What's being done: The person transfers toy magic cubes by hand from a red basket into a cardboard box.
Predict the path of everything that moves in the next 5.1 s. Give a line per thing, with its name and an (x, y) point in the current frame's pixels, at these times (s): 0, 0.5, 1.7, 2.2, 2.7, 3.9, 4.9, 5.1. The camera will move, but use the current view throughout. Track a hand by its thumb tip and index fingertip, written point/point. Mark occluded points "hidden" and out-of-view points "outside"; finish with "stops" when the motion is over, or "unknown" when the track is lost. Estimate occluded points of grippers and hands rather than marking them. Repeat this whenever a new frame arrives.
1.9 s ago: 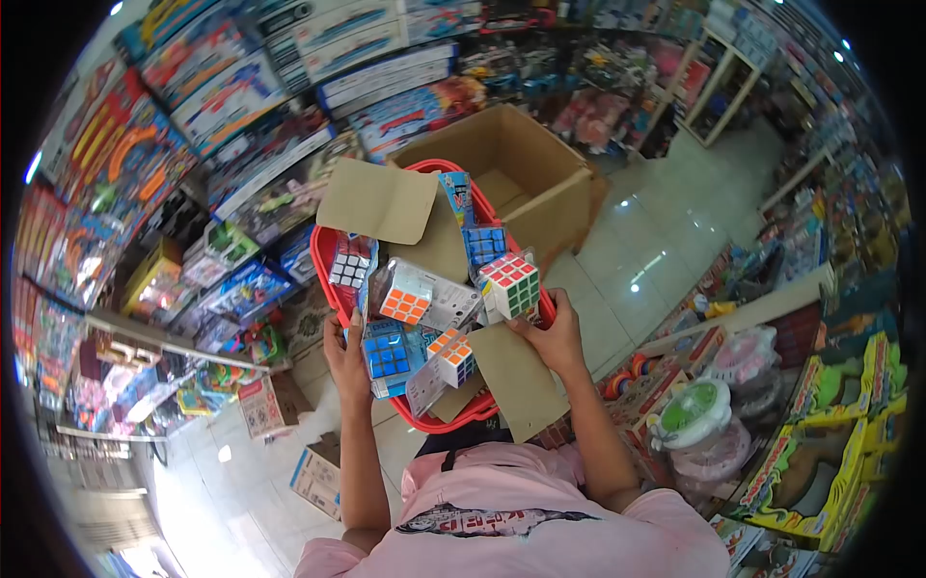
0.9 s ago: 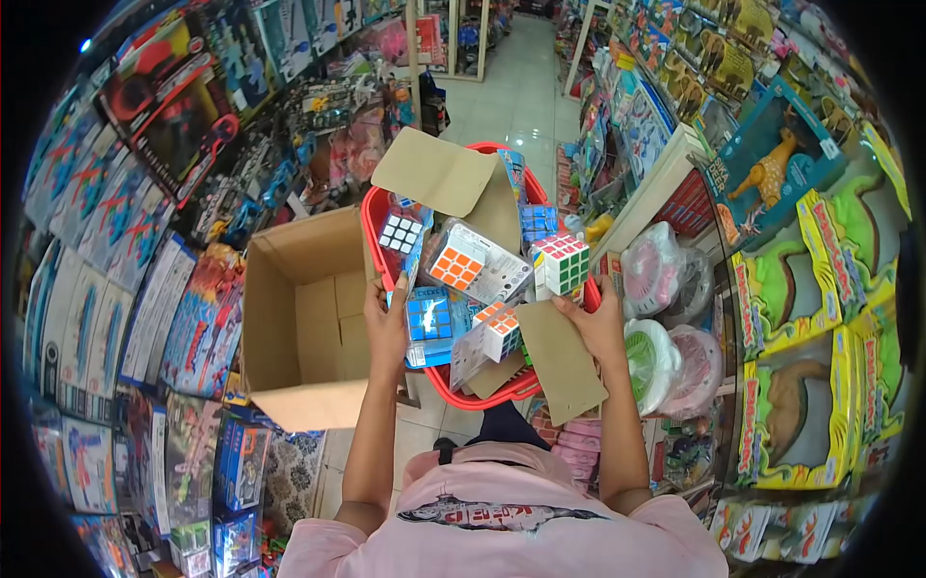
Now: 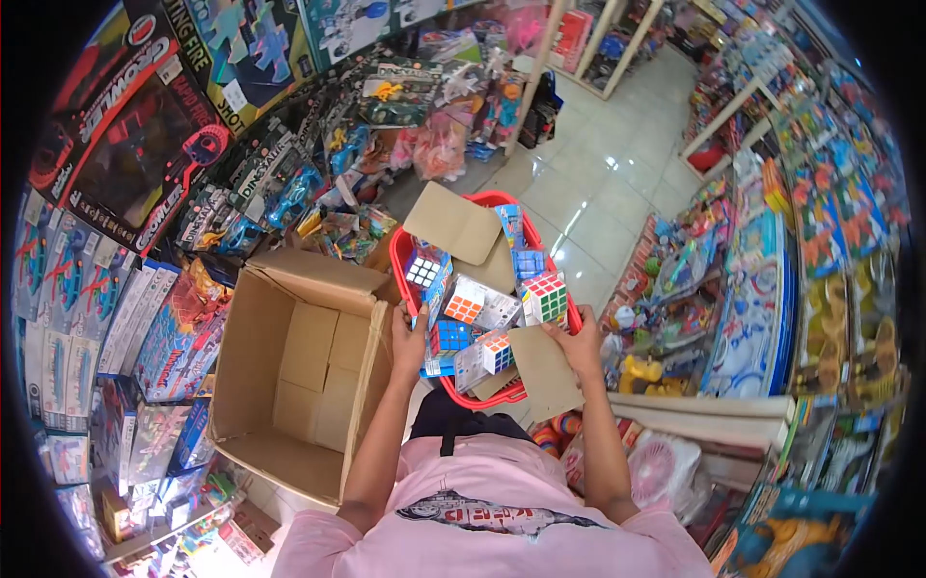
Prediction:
red plastic basket: (485, 299) (433, 284) (430, 266) stops
brown cardboard sheet: (451, 223) (451, 223) (451, 223) (451, 223) (451, 223) (451, 223) (375, 229) (375, 232)
brown cardboard sheet: (546, 371) (512, 312) (502, 281) hidden hidden hidden hidden hidden
blue cube pack, orange and white faces: hidden hidden hidden (496, 267) (475, 302) (475, 304) (466, 345) (455, 356)
blue cube pack, white and red faces: hidden hidden hidden hidden hidden (444, 273) (425, 320) (412, 326)
left hand: (425, 307)/(421, 306) (391, 310)/(392, 314) (474, 316)/(470, 288) (492, 278)/(472, 260) (463, 312)/(460, 308) (433, 312)/(430, 302) (432, 354)/(427, 350) (420, 365)/(414, 361)
right hand: (546, 322)/(568, 312) (492, 276)/(506, 262) (526, 261)/(505, 245) (509, 243)/(499, 241) (477, 278)/(478, 277) (477, 264)/(458, 264) (403, 223)/(416, 200) (403, 223)/(412, 208)

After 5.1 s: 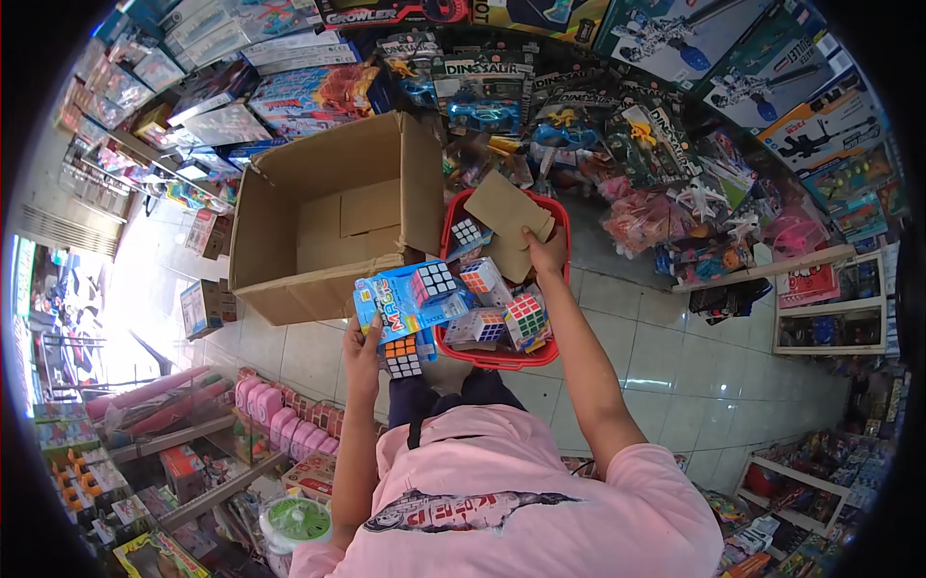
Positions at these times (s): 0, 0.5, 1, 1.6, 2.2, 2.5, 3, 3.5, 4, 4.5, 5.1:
brown cardboard sheet: (506, 208) (505, 204) (363, 190) (295, 218) hidden hidden hidden (311, 231) (314, 221) (347, 224) (389, 227)
blue cube pack, orange and white faces: (404, 347) (319, 311) (232, 284) (208, 262) (201, 248) (202, 243) (199, 236) (199, 236) (201, 235) (197, 241) (196, 243)
blue cube pack, white and red faces: (412, 293) (331, 258) (243, 239) (211, 221) (203, 213) (206, 208) (206, 203) (208, 204) (209, 204) (203, 209) (202, 210)
blue cube pack, green face: hidden hidden hidden hidden (251, 225) (251, 225) (251, 225) (304, 220) (323, 225) (297, 215) (300, 262)
left hand: (378, 320)/(382, 311) (298, 276)/(307, 270) (218, 255)/(227, 250) (189, 244)/(196, 238) (184, 235)/(190, 231) (186, 228)/(193, 225) (186, 221)/(193, 218) (188, 220)/(195, 217) (189, 220)/(196, 218) (184, 227)/(190, 223) (183, 228)/(189, 225)
right hand: (528, 230)/(549, 229) (531, 219)/(538, 215) (373, 176)/(389, 170) (302, 202)/(309, 197) (298, 264)/(292, 260) (297, 261)/(293, 258) (312, 212)/(317, 207) (312, 198)/(320, 194) (298, 242)/(298, 230) (307, 229)/(310, 233) (321, 286)/(333, 285)

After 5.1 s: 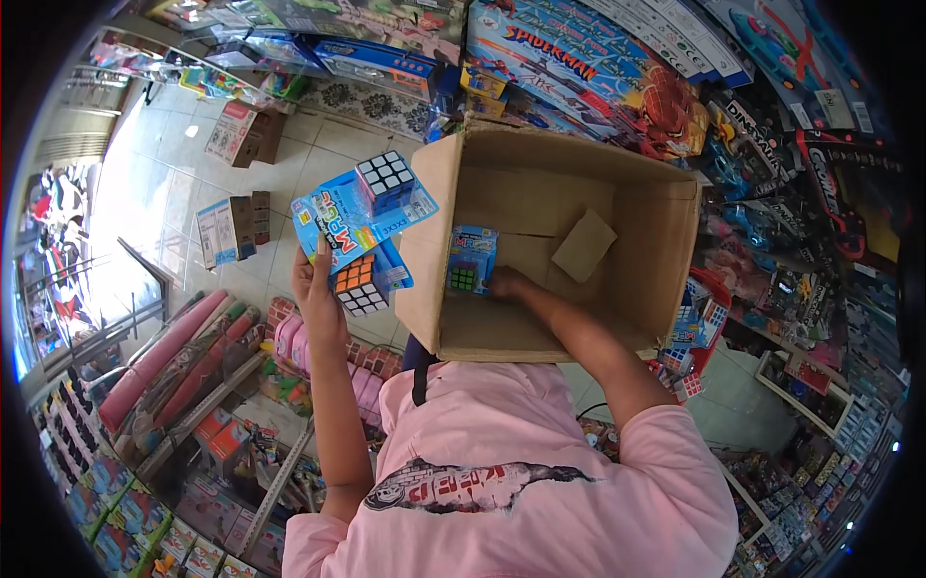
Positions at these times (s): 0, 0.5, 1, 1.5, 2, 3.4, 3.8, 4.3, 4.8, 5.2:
blue cube pack, orange and white faces: (362, 279) (365, 275) (368, 274) (352, 279) (347, 279) (352, 291) (357, 294) (381, 265) (363, 269) (352, 276)
blue cube pack, white and red faces: (365, 205) (365, 205) (368, 203) (344, 211) (342, 214) (342, 226) (357, 222) (485, 217) (485, 185) (485, 192)
blue cube pack, white face: hidden hidden (560, 230) (484, 229) (479, 227) (474, 239) stops
left hand: (320, 244)/(327, 230) (325, 244)/(329, 229) (328, 245)/(334, 231) (309, 252)/(312, 238) (305, 251)/(311, 239) (308, 266)/(313, 255) (315, 259)/(323, 245) (350, 240)/(368, 232) (330, 250)/(348, 243) (318, 259)/(334, 252)
right hand: (481, 287)/(490, 283) (547, 229)/(569, 214) (580, 246)/(580, 239) (497, 212)/(500, 213) (505, 221)/(489, 201) (455, 285)/(477, 226) (480, 195)/(486, 187) (516, 232)/(507, 190) (464, 204)/(496, 189) (466, 209)/(494, 188)

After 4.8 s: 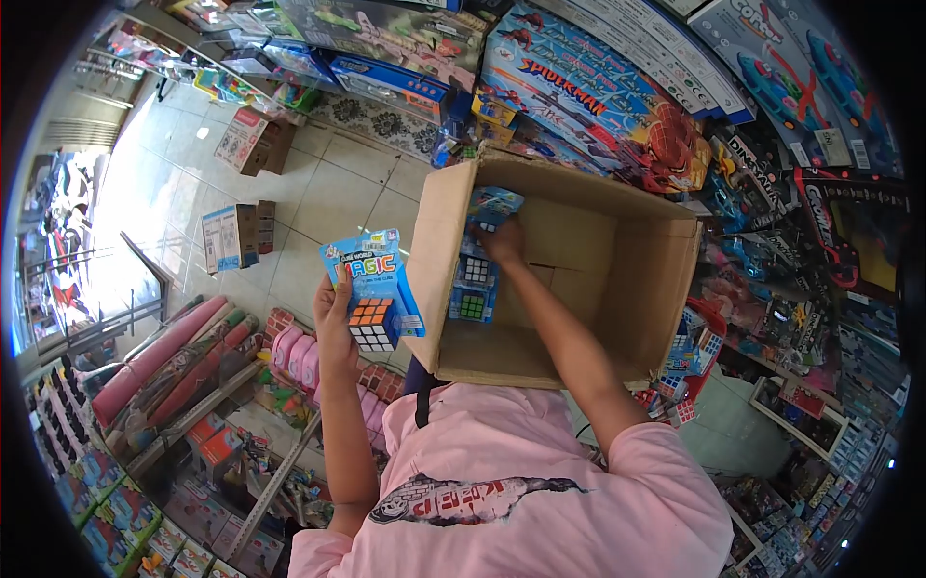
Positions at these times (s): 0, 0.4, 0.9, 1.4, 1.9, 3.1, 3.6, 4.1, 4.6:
blue cube pack, orange and white faces: (372, 290) (361, 296) (460, 249) (527, 272) (502, 293) (514, 287) stops
blue cube pack, blue face: hidden hidden hidden hidden hidden (638, 385) (638, 385) (636, 385) (653, 410)
left hand: (342, 271)/(359, 265) (330, 278)/(345, 273) (435, 220)/(444, 222) (537, 269)/(519, 263) (491, 304)/(490, 296) (437, 453)/(433, 450) (469, 411)/(466, 415) (639, 409)/(638, 400) (663, 445)/(664, 439)
right hand: (470, 230)/(502, 217) (472, 234)/(500, 215) (467, 309)/(506, 241) (531, 283)/(533, 271) (504, 311)/(522, 306) (568, 422)/(576, 421) (604, 456)/(602, 459) (715, 414)/(718, 407) (664, 433)/(684, 408)

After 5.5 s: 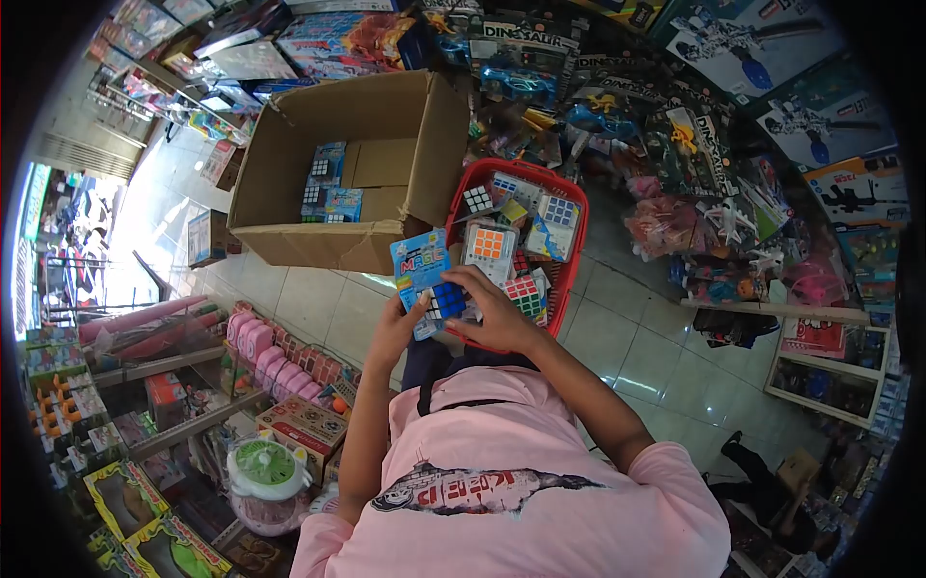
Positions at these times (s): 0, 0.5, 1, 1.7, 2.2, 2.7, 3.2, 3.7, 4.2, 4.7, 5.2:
blue cube pack, blue face: (428, 279) (419, 278) (416, 285) (405, 288) (385, 295) (385, 297) (395, 290) (412, 256) (414, 266) hidden hidden
blue cube pack, orange and green faces: hidden hidden hidden hidden hidden hidden (456, 269) (435, 302) (424, 315) (422, 311) (444, 306)
packaged white cube, green and red faces: (524, 296) (528, 296) (532, 296) (566, 286) (555, 294) stops
packaged white cube, orange and blue faces: (482, 307) (482, 307) (482, 307) (496, 287) (492, 294) (487, 302) (482, 311) hidden hidden hidden hidden
left hand: (427, 298)/(429, 290) (420, 298)/(413, 282) (413, 303)/(410, 289) (400, 304)/(399, 291) (382, 310)/(381, 298) (381, 312)/(380, 301) (386, 307)/(383, 292) (374, 312)/(400, 286) (377, 321)/(388, 296) (387, 316)/(409, 304) (405, 294)/(427, 284)
right hand: (451, 328)/(447, 274) (478, 294)/(481, 272) (535, 273)/(539, 255) (511, 272)/(517, 257) (453, 314)/(441, 300) (455, 309)/(443, 292) (477, 265)/(471, 242) (458, 271)/(448, 264) (434, 280)/(430, 274) (435, 269)/(441, 267) (451, 282)/(459, 279)

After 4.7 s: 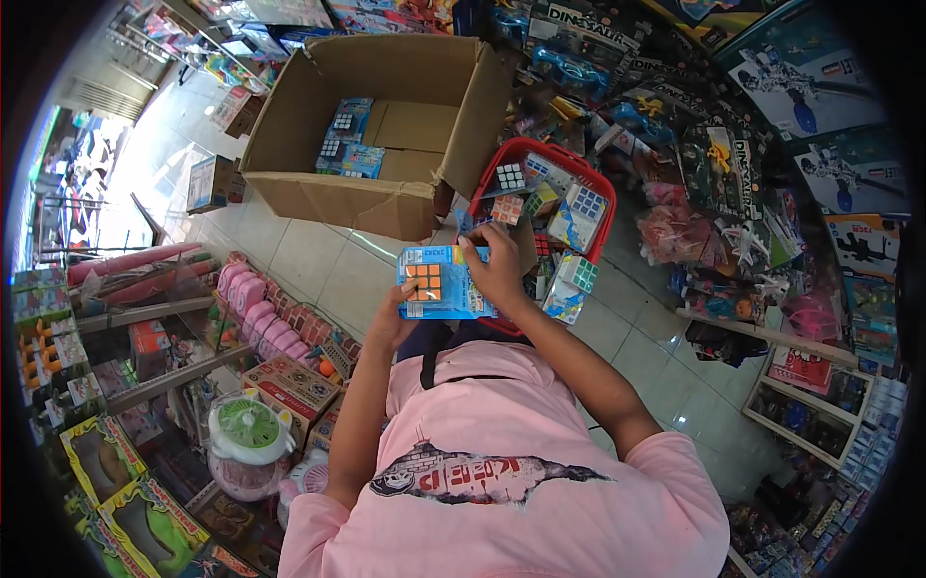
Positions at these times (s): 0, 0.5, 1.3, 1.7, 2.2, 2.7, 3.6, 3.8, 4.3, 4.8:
blue cube pack, orange and green faces: (444, 282) (469, 279) (404, 263) (400, 272) (405, 275) (393, 268) (250, 225) (234, 215) (212, 161) (224, 136)
blue cube pack, blue and red faces: hidden hidden hidden hidden hidden (493, 246) (338, 114) (326, 125) (359, 121) (374, 151)
left hand: (407, 283)/(428, 273) (432, 262)/(452, 254) (361, 265)/(368, 256) (360, 274)/(369, 270) (364, 277)/(373, 271) (350, 272)/(358, 263) (222, 233)/(227, 225) (206, 224)/(212, 216) (184, 174)/(189, 167) (195, 149)/(199, 144)
right hand: (465, 240)/(471, 239) (480, 256)/(486, 254) (483, 252)/(478, 253) (467, 294)/(457, 278) (478, 283)/(472, 271) (519, 237)/(514, 214) (346, 137)/(347, 136) (341, 130)/(346, 131) (370, 125)/(373, 123) (379, 161)/(383, 161)

